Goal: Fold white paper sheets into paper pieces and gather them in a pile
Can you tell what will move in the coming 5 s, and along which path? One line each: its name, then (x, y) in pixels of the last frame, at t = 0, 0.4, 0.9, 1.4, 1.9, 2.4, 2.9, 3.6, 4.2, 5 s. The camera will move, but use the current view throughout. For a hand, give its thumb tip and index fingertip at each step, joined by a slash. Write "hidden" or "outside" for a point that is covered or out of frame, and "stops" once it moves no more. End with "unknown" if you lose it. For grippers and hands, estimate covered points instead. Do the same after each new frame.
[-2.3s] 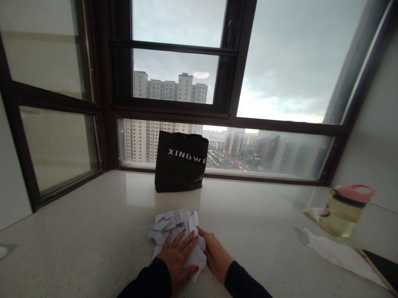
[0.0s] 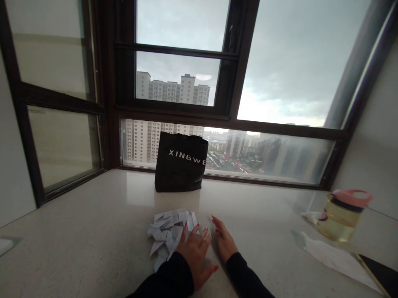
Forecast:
pile of folded white paper pieces: (170, 236) (150, 230) (122, 234) stops
left hand: (216, 267)/(212, 236) (189, 239)/(187, 226) (171, 240)/(169, 220) (187, 258)/(184, 238) stops
right hand: (216, 232)/(210, 219) (213, 237)/(207, 221) (206, 237)/(201, 226) (192, 255)/(190, 236) stops

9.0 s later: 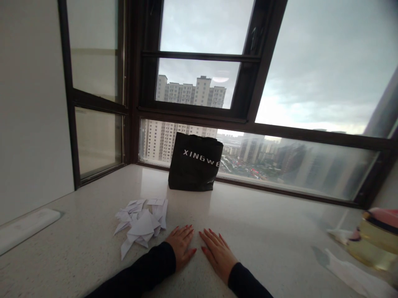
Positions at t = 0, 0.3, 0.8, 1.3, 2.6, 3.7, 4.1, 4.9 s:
pile of folded white paper pieces: (141, 223) (141, 223) (141, 223) (141, 223) (162, 235) (176, 253) stops
long folded white paper piece: hidden hidden hidden hidden hidden (207, 229) (203, 231) (204, 237)
long folded white paper piece: hidden hidden hidden hidden hidden (203, 253) (203, 253) (205, 242)
right hand: (203, 249)/(199, 235) (202, 249)/(199, 235) (203, 249)/(199, 235) (203, 249)/(199, 235) (202, 248)/(199, 234) (213, 231)/(211, 232) (209, 233)/(207, 233) (207, 238)/(212, 238)

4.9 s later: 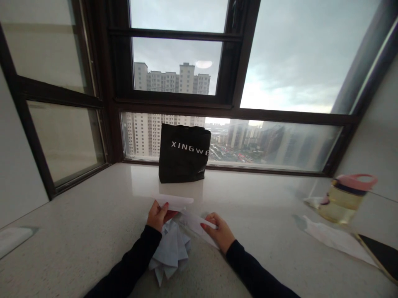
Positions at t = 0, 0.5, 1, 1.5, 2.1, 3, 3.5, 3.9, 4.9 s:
long folded white paper piece: (175, 202) (173, 201) (169, 200) (174, 209) (169, 199) (192, 222) (181, 215) (190, 221) (172, 203)
long folded white paper piece: (199, 225) (198, 222) (200, 217) (199, 216) (203, 205) (197, 223) (201, 208) (193, 220) hidden
long folded white paper piece: (200, 231) (201, 228) (202, 222) (201, 222) (203, 237) (203, 237) (203, 237) (203, 237) (192, 232)
left hand: (170, 203)/(167, 201) (171, 203)/(166, 202) (167, 204)/(162, 202) (184, 214)/(177, 207) (166, 203)/(164, 200) (189, 220)/(185, 213) (185, 217)/(180, 208) (193, 231)/(187, 212) (167, 201)/(168, 203)
right hand: (202, 225)/(207, 225) (205, 219)/(207, 221) (208, 216)/(210, 220) (210, 215)/(211, 217) (214, 212)/(212, 210) (205, 223)/(206, 204) (207, 218)/(206, 208) (206, 221)/(198, 216) (195, 242)/(196, 220)

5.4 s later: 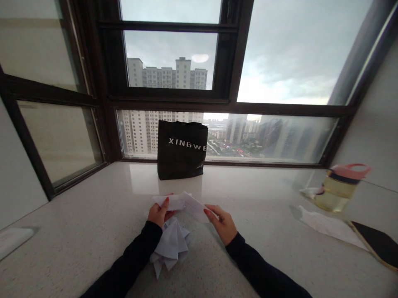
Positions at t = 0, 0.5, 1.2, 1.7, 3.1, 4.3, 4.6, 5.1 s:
long folded white paper piece: (170, 202) (190, 220) (190, 221) (194, 209) (202, 216) (206, 217) (216, 199) (214, 192)
left hand: (169, 198)/(170, 195) (192, 223)/(191, 216) (193, 227)/(193, 215) (188, 212)/(184, 196) (196, 218)/(189, 221) (195, 219)/(190, 220) (189, 222)/(191, 219) (190, 225)/(192, 222)
right hand: (207, 212)/(201, 208) (204, 213)/(201, 211) (200, 218)/(197, 218) (208, 211)/(207, 214) (207, 215)/(203, 213) (211, 215)/(213, 217) (224, 196)/(226, 197) (226, 189)/(226, 180)

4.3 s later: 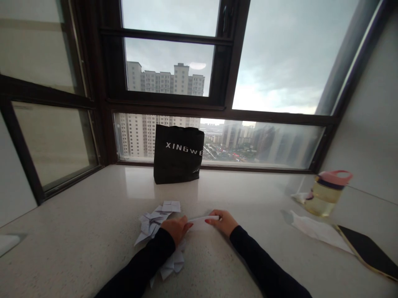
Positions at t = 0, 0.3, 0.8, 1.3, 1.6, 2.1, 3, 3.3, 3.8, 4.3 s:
long folded white paper piece: (201, 222) (211, 204) (209, 196) stops
square folded white paper piece: (171, 207) (171, 207) (171, 207) (171, 207) (172, 207) (190, 226) (169, 209) (168, 209) (155, 201) (152, 200)
left hand: (190, 224)/(186, 225) (184, 227)/(186, 224) (185, 231)/(187, 227) (180, 224)/(183, 219) (177, 224)/(180, 213) (182, 225)/(182, 212) (164, 207)/(167, 203) (165, 206)/(165, 204) (150, 197)/(153, 195) (151, 198)/(150, 195)
right hand: (206, 220)/(208, 222) (219, 201)/(221, 202) (221, 194)/(222, 184) (191, 237)/(190, 220) (191, 237)/(190, 223) (192, 222)/(193, 227) (192, 230)/(184, 224) (168, 284)/(163, 249) (172, 268)/(168, 259) (172, 267)/(169, 260)

